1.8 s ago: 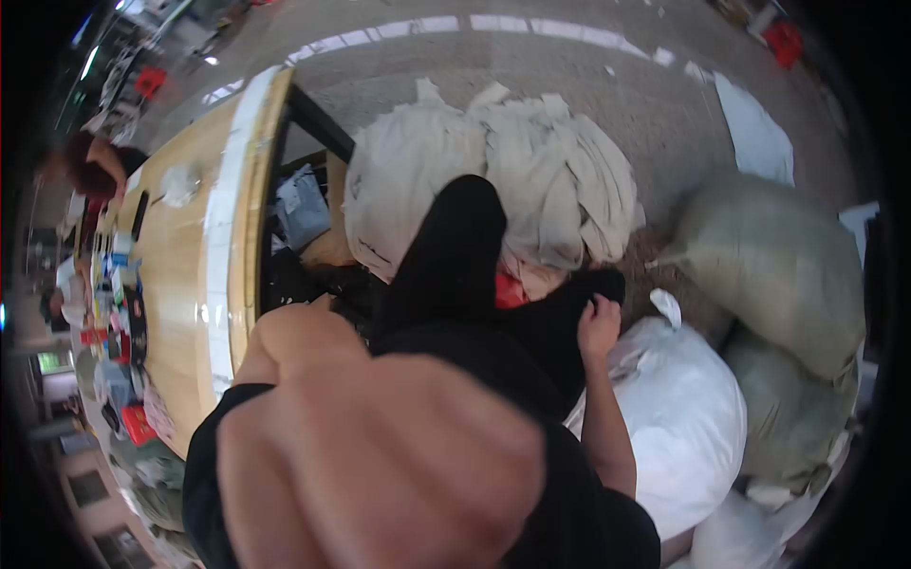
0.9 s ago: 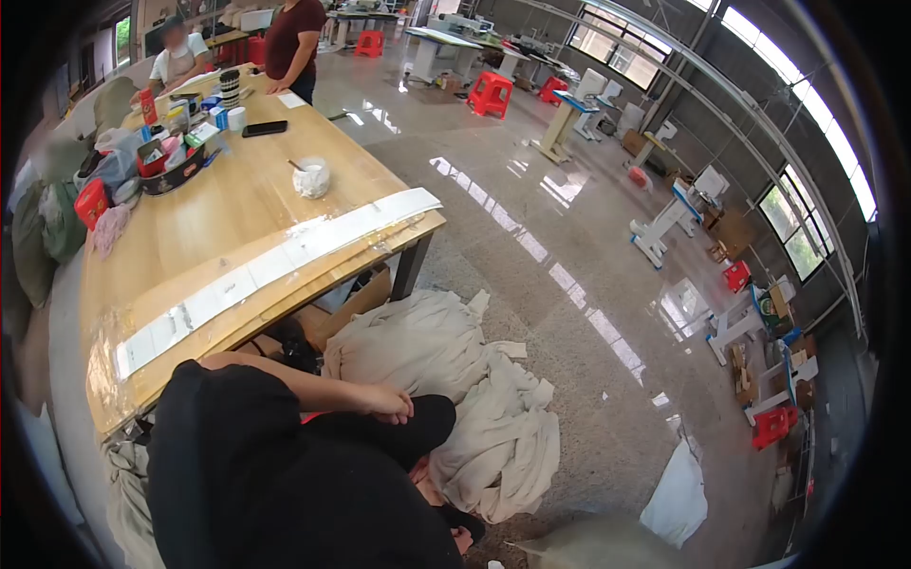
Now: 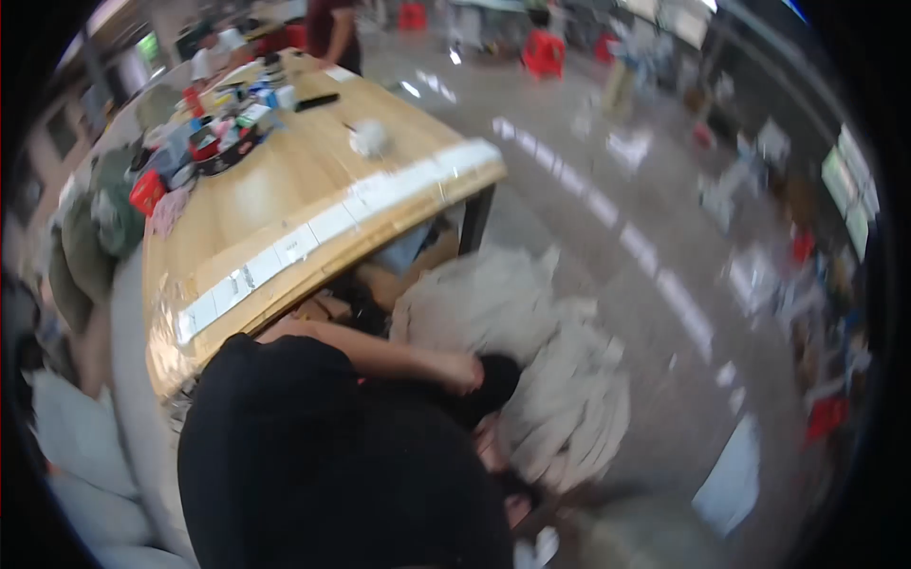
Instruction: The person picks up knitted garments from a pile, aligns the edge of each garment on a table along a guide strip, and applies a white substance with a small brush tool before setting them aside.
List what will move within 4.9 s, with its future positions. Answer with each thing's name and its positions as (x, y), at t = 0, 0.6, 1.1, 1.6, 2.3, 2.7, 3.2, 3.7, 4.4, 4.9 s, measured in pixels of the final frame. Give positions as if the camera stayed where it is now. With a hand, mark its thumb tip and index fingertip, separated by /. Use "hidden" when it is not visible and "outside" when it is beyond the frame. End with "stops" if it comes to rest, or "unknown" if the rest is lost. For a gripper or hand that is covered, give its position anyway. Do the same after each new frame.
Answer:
bundle of cream knitted garments: (572, 405) (572, 405) (559, 410) (585, 433) (575, 433) (579, 419) (498, 280) (508, 286) (473, 295) (494, 287)
cream knitted garment: hidden hidden hidden hidden hidden hidden (584, 381) (584, 381) (561, 417) (650, 336)
left hand: (476, 389)/(478, 390) (540, 370)/(537, 374) (531, 382)/(533, 387) (579, 408)/(572, 413) (561, 401)/(555, 402) (517, 374)/(510, 379) (422, 229)/(416, 235) (490, 276)/(465, 261) (448, 257)/(433, 254) (553, 339)/(549, 364)
right hand: (518, 491)/(524, 490) (569, 489)/(565, 489) (604, 457)/(595, 460) (601, 470)/(595, 475) (567, 496)/(562, 501) (566, 458)/(563, 462) (536, 334)/(541, 337) (537, 322)/(539, 317) (535, 440)/(534, 444) (610, 363)/(599, 356)

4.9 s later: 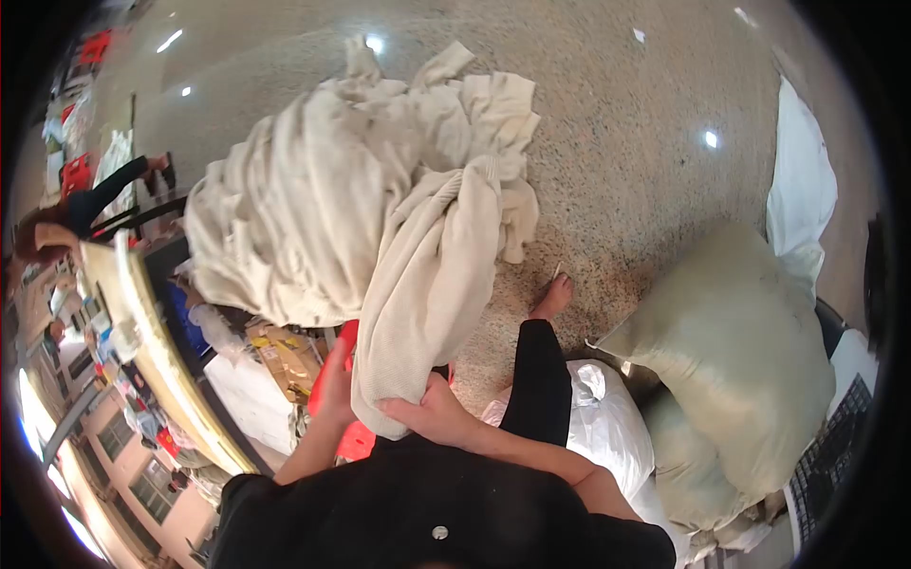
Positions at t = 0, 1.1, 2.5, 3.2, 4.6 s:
bundle of cream knitted garments: (292, 213) (292, 213) (311, 210) (349, 206) (309, 243)
red plastic stool: (349, 420) (345, 416) (226, 371) (226, 371) (331, 448)
left hand: (334, 338)/(376, 333) (276, 385)/(276, 378) (237, 301)/(216, 302) (264, 284)/(254, 289) (366, 452)/(363, 450)
right hand: (382, 403)/(374, 375) (304, 373)/(282, 330) (210, 291)/(194, 269) (413, 174)/(412, 171) (217, 283)/(223, 288)

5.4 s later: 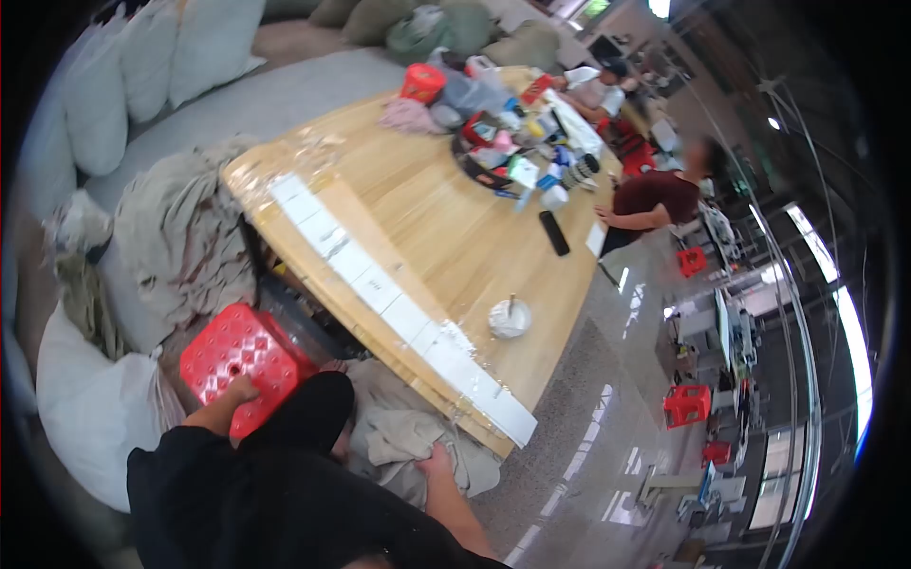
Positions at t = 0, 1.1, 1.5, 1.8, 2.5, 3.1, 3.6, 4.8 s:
bundle of cream knitted garments: (413, 441) (404, 452) (394, 452) (374, 432) (386, 459) (392, 480) (410, 443) (401, 449)
red plastic stool: (245, 364) (313, 349) (247, 304) hidden hidden (279, 416) stops
left hand: (255, 391)/(247, 385) (232, 283)/(224, 278) (238, 281)/(243, 277) (222, 270)/(224, 265) (225, 275)/(227, 272) (269, 330)/(280, 329) (398, 398)/(404, 409) (371, 372)/(372, 376)
right hand: (433, 438)/(423, 434) (410, 446)/(423, 444) (433, 443)/(436, 443) (420, 434)/(429, 436) (408, 421)/(431, 436) (448, 443)/(456, 446) (358, 479)/(348, 473) (392, 462)/(391, 466)

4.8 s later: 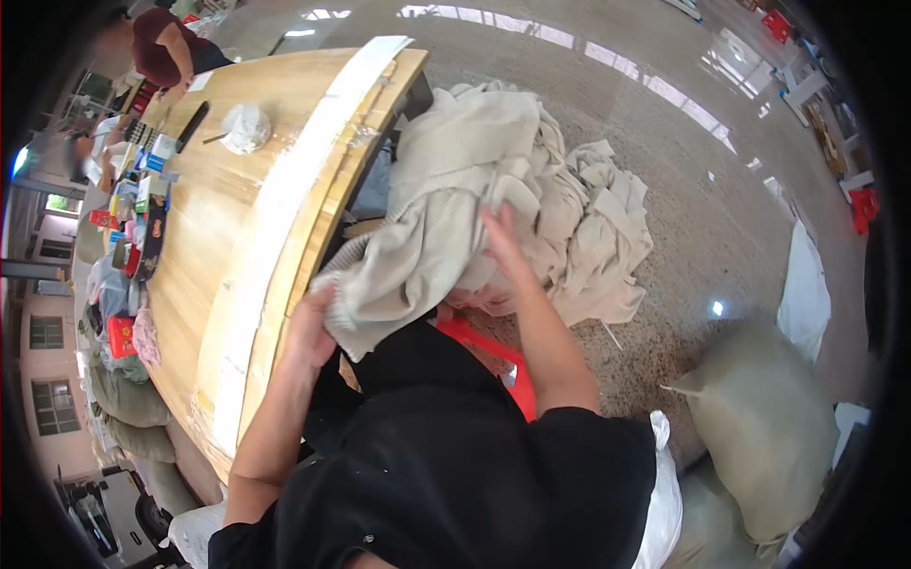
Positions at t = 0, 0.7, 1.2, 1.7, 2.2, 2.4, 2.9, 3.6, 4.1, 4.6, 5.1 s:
bundle of cream knitted garments: (448, 199) (489, 158) (498, 126) (498, 126) (498, 126) hidden hidden hidden hidden hidden hidden
cream knitted cardigan: (598, 256) (598, 256) (598, 256) (580, 259) (513, 217) (462, 188) (322, 406) (302, 430) (293, 440) (269, 435) (321, 362)
left hand: (332, 283)/(347, 276) (479, 195)/(477, 137) (470, 202)/(470, 149) (475, 205)/(475, 154) (478, 194)/(475, 154) (452, 210)/(466, 195) (236, 470)/(262, 444) (260, 496)/(221, 463) (193, 510)/(191, 495) outside/(192, 561) (218, 463)/(219, 459)
right hand: (483, 206)/(499, 203) (485, 211)/(475, 202) (603, 251)/(642, 245) (574, 234)/(572, 238) (543, 216)/(513, 195) (487, 197)/(457, 163) (242, 359)/(252, 363) (171, 448)/(178, 448) (189, 499)/(187, 491) (184, 440)/(173, 439) (245, 210)/(252, 202)

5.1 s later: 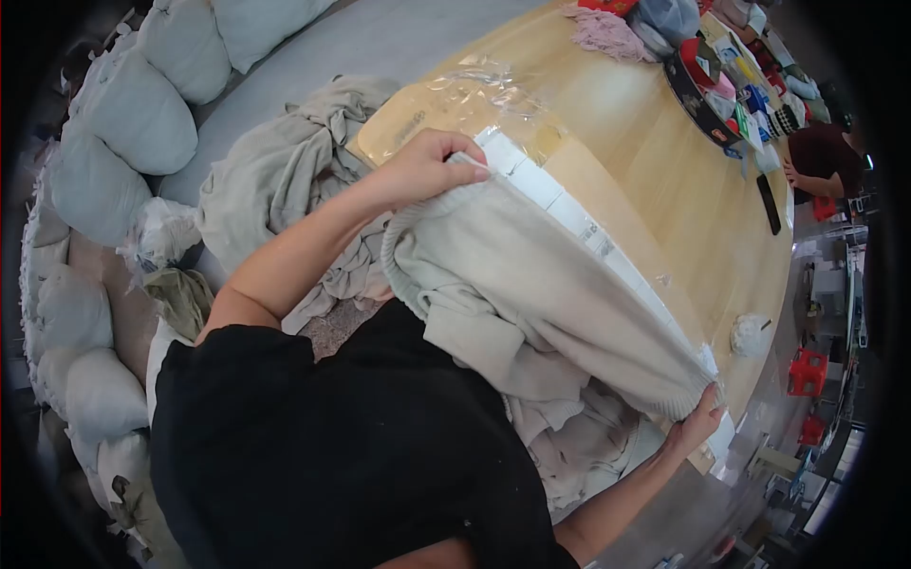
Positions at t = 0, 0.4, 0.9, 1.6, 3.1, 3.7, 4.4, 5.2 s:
cream knitted cardigan: (534, 306) (540, 293) (534, 313) (529, 285) (513, 275) (513, 275) (513, 275) (597, 255)
small thin brush: (766, 324) (766, 324) (766, 324) (765, 327) (699, 378) (656, 297) (617, 202) (791, 63)
left hand: (484, 176)/(483, 169) (503, 155)/(499, 153) (646, 307)/(661, 301) (657, 409)/(677, 381) (652, 417)/(680, 385) (659, 422)/(682, 389) (670, 405)/(689, 385) (455, 296)/(455, 307)
right hand: (712, 385)/(711, 379) (696, 360)/(694, 362) (678, 380)/(689, 376) (770, 335)/(783, 337) (716, 388)/(714, 386) (670, 299)/(672, 294) (637, 204)/(635, 197) (769, 97)/(773, 82)

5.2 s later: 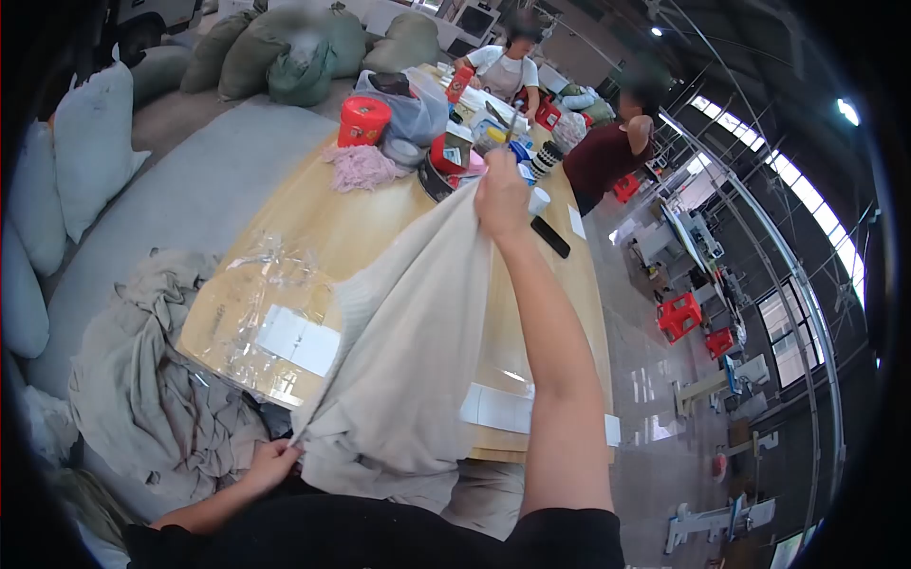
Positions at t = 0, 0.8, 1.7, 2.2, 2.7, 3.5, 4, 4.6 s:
cream knitted cardigan: (406, 363) (444, 375) (455, 357) (438, 393) (428, 356) (414, 305) (389, 313) (388, 319)
small thin brush: (511, 128) hidden hidden hidden hidden (554, 408) (552, 412) (603, 405)
left hand: (299, 446)/(304, 453) (520, 249)/(544, 251) (480, 189)/(489, 183) (442, 380)/(465, 374) unknown
right hand: (488, 177)/(489, 162) (525, 393)/(546, 380) (587, 432)/(595, 433) (596, 406)/(606, 403) unknown

